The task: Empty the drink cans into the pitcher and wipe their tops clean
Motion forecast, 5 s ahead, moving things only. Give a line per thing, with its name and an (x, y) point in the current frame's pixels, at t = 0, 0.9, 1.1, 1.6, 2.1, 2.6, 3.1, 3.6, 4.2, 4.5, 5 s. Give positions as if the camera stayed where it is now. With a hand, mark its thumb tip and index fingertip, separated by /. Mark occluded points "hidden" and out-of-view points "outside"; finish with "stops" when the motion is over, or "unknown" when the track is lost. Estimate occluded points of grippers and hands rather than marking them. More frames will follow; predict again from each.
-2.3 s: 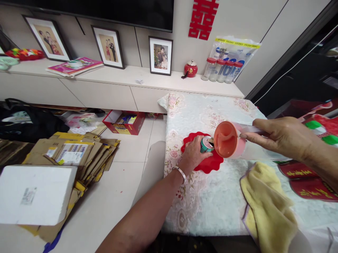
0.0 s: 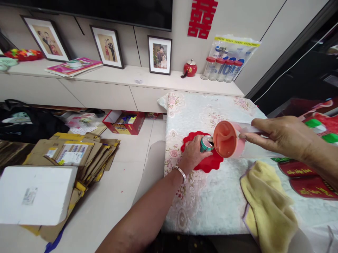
clear pitcher with orange lid: (246, 141) (246, 140) (246, 140) (246, 139) (245, 139) (245, 139) (244, 139) (246, 140) (246, 143) (247, 144) (258, 139)
right hand: (244, 137)/(264, 138) (243, 136)/(263, 137) (243, 137)/(263, 137) (242, 137)/(262, 136) (242, 137)/(262, 135) (242, 136)/(262, 135) (240, 136)/(261, 135) (245, 136)/(266, 137) (248, 137)/(267, 140) (251, 138)/(271, 143) (269, 134)/(291, 141)

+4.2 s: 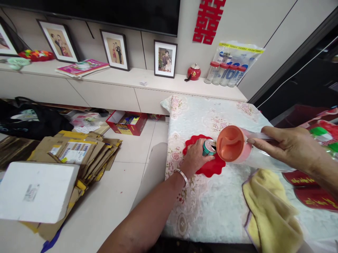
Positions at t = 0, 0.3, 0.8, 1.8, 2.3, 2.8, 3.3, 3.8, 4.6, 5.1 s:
clear pitcher with orange lid: (250, 148) (251, 150) (263, 145) (259, 137) stops
right hand: (252, 143)/(272, 146) (255, 144)/(275, 150) (274, 141)/(296, 148) (294, 119)/(300, 136) (304, 140)/(292, 153) (298, 155)/(288, 153) (239, 172)/(235, 173) (226, 171)/(223, 175) stops

